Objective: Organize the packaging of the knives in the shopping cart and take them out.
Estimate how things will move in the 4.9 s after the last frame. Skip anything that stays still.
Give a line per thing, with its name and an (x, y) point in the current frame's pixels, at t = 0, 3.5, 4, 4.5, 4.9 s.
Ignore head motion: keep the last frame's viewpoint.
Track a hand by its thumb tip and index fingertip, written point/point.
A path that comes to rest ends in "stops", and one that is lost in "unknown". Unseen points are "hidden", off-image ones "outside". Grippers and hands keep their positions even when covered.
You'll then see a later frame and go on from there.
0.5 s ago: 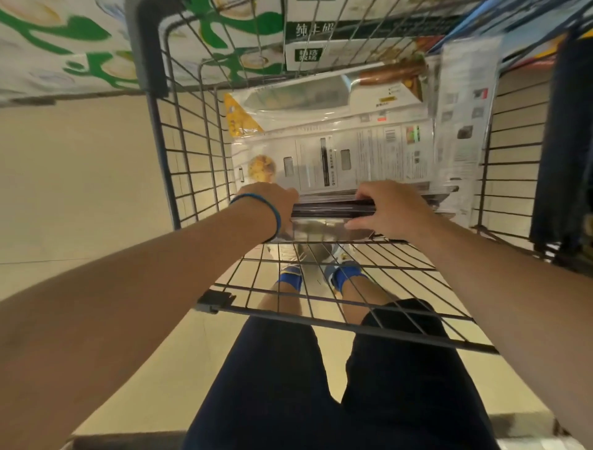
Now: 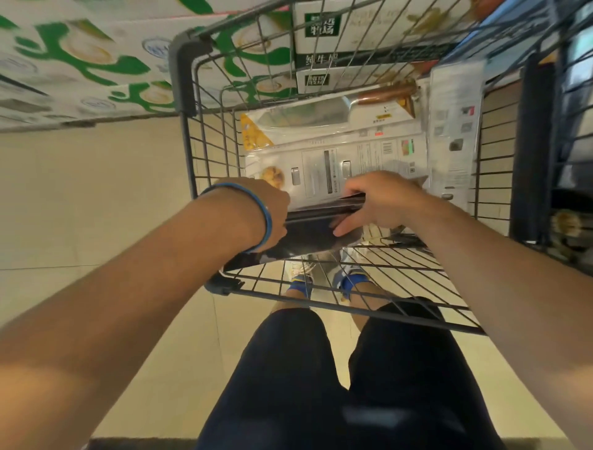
stack of black cleaver packages: (310, 232) hidden hidden (178, 255) (180, 264)

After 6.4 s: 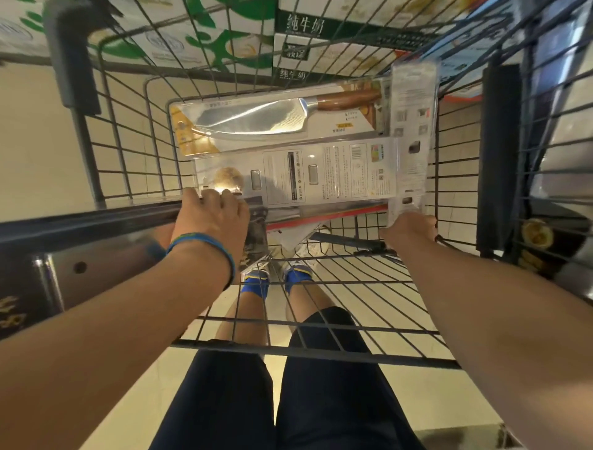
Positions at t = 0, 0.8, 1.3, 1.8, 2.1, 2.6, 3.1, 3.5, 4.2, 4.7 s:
stack of black cleaver packages: (111, 255) (118, 268) (124, 267) (130, 262) (130, 264) (128, 264) (137, 266) (123, 273) (83, 286) (27, 298)
black cleaver package with white back: (296, 174) (296, 174) (296, 174) (296, 174) (296, 174) (296, 174) (296, 174) (285, 152) hidden hidden
left hand: (235, 251)/(238, 195) (239, 252)/(236, 203) (241, 253)/(238, 204) (238, 247)/(237, 210) (238, 246)/(238, 212) (232, 244)/(238, 212) (239, 241)/(240, 208) (242, 239)/(245, 208) (206, 233)/(197, 215) (123, 152)/(215, 178)
right hand: (383, 233)/(418, 219) (388, 238)/(403, 236) (387, 250)/(397, 243) (385, 244)/(393, 240) (385, 242)/(389, 244) (385, 244)/(390, 245) (379, 238)/(384, 247) (367, 186)/(351, 194) (400, 153)/(395, 162) (193, 306)/(197, 229)

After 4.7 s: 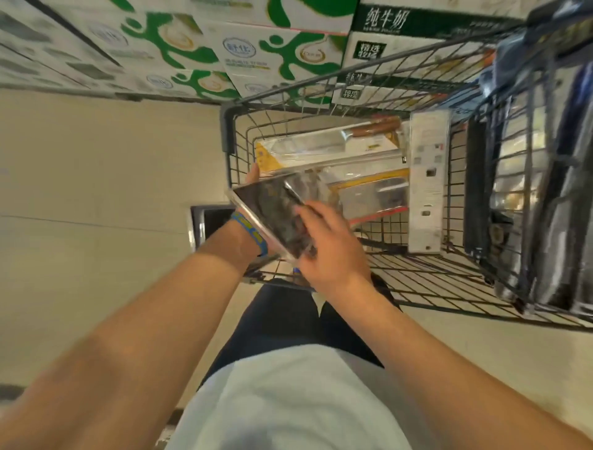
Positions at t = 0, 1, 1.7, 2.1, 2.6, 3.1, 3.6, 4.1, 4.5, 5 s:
stack of black cleaver packages: (215, 227) (215, 227) (215, 227) (215, 227) (204, 234) (205, 231) (199, 222) (231, 218) (237, 219) (228, 227)
black cleaver package with white back: (283, 209) (377, 245) (216, 194) (278, 229) (240, 238) (228, 245) (213, 232) (237, 229) (239, 229) (235, 240)
white and yellow knife package: (428, 181) (428, 181) (428, 181) (428, 181) (428, 181) (428, 181) (428, 181) (422, 173) (425, 164) (384, 176)
yellow cleaver package with red edge: (366, 197) (366, 197) (366, 197) (366, 197) (366, 197) (348, 195) (350, 202) (353, 188) stops
left hand: (274, 166)/(310, 181) (297, 198)/(287, 204) (123, 59)/(73, 88) (262, 244)/(249, 221) (297, 214)/(286, 206) (289, 229)/(290, 206) (284, 219)/(277, 206) (297, 218)/(292, 201) (293, 225)/(295, 209) (295, 226)/(299, 201)
right hand: (293, 246)/(297, 207) (410, 276)/(399, 241) (360, 232)/(356, 223) (292, 233)/(287, 222) (329, 224)/(327, 224) (353, 198)/(358, 213) (368, 209)/(360, 219) (384, 224)/(396, 220) (395, 232)/(418, 226) (377, 211)/(382, 202)

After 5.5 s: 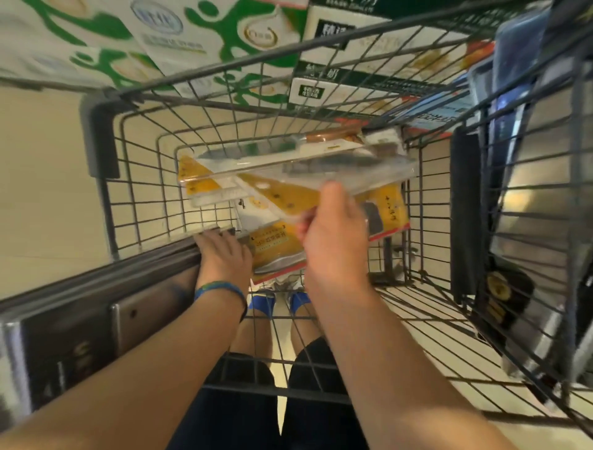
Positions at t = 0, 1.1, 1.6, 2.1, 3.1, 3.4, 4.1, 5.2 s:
stack of black cleaver packages: (116, 292) (108, 296) (108, 296) (108, 296) (105, 322) (110, 329) (95, 359) (77, 401)
black cleaver package with white back: (134, 315) (116, 311) (116, 311) (116, 311) (140, 322) (151, 318) (138, 329) (129, 399)
white and yellow knife package: (324, 184) (301, 200) (308, 199) (281, 185) stops
black steel-handled cleaver package: (259, 210) (259, 210) (259, 210) (259, 210) (317, 205) (323, 224) (253, 289) (252, 255)
left hand: (240, 264)/(239, 234) (255, 198)/(248, 206) (242, 182)/(235, 205) (235, 197)/(250, 206) (274, 298)/(263, 304) (265, 317)/(255, 307) (245, 332)/(232, 330) unknown
right hand: (309, 193)/(292, 206) (376, 176)/(353, 183) (423, 161)/(411, 156) (345, 155)/(334, 155) (322, 208)/(320, 221) (342, 213)/(339, 218) (313, 260)/(294, 275) (292, 235)/(330, 217)

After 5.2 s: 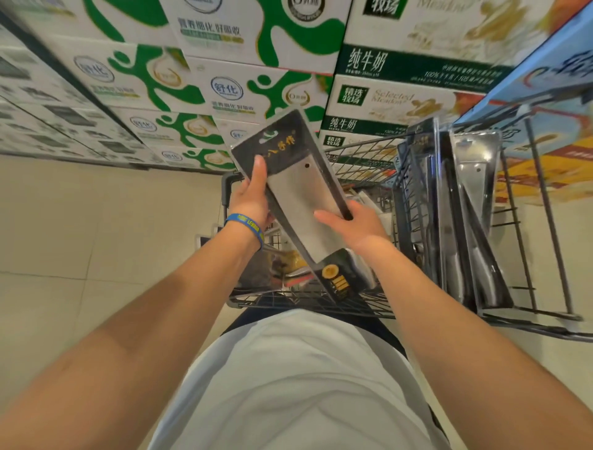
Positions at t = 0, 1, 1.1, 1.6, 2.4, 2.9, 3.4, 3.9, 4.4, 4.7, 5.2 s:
stack of black cleaver packages: (243, 264) (234, 265) (236, 264) (206, 284) stops
black cleaver package with white back: (258, 267) (250, 267) (255, 270) (238, 260) stops
white and yellow knife package: (303, 217) (303, 217) (303, 217) (303, 217) (303, 217) (303, 217) (303, 217) (300, 213) (304, 213) (303, 200) (305, 203)
black steel-handled cleaver package: (304, 209) (392, 190) (464, 159) outside (437, 198) stops
white and yellow knife package: (332, 233) (332, 233) (332, 233) (332, 233) (332, 233) (332, 233) (332, 233) (332, 233) (332, 233) (332, 233) (331, 213)
left hand: (264, 153)/(277, 173) (292, 282)/(284, 280) (305, 289)/(298, 292) (438, 258)/(424, 266) (423, 289)/(409, 277) (304, 273)/(301, 278) (292, 222)/(303, 232) (296, 227)/(294, 224) (295, 242)/(294, 233) (292, 210)/(292, 210) (289, 211)/(292, 221)
right hand: (314, 209)/(326, 208) (400, 220)/(399, 216) (463, 200)/(461, 199) outside (447, 223)/(438, 217) (349, 279)/(347, 289) (320, 245)/(315, 248) (321, 200)/(317, 209) (324, 223)/(323, 223) (318, 211)/(316, 213) (332, 226)/(336, 230)

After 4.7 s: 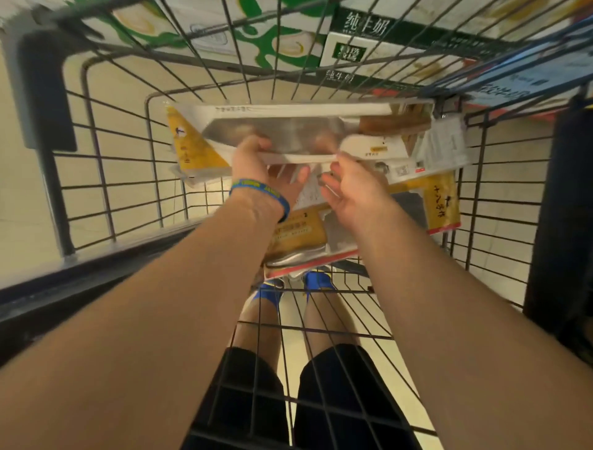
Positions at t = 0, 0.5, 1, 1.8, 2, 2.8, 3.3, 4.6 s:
stack of black cleaver packages: (83, 297) (83, 297) (83, 297) (83, 297) (83, 297) (134, 307) (79, 357) outside
black cleaver package with white back: (83, 320) (83, 320) (83, 320) (135, 235) (101, 166) (139, 369) outside outside
white and yellow knife package: (301, 135) (302, 142) (282, 144) stops
yellow cleaver package with red edge: (366, 223) (366, 223) (366, 223) (404, 195) (402, 210) (444, 224) hidden hidden
white and yellow knife package: (389, 167) (367, 164) (340, 149) (289, 161) stops
left hand: (277, 149)/(277, 149) (272, 148)/(279, 170) (292, 180)/(296, 170) (300, 236)/(298, 224) (272, 249)/(262, 211) (205, 342)/(209, 271) (239, 381)/(223, 330) outside
right hand: (334, 151)/(330, 155) (358, 180)/(364, 187) (340, 191)/(332, 190) (382, 203)/(381, 218) (387, 230)/(384, 242) (378, 304)/(374, 352) outside/(492, 377) unknown

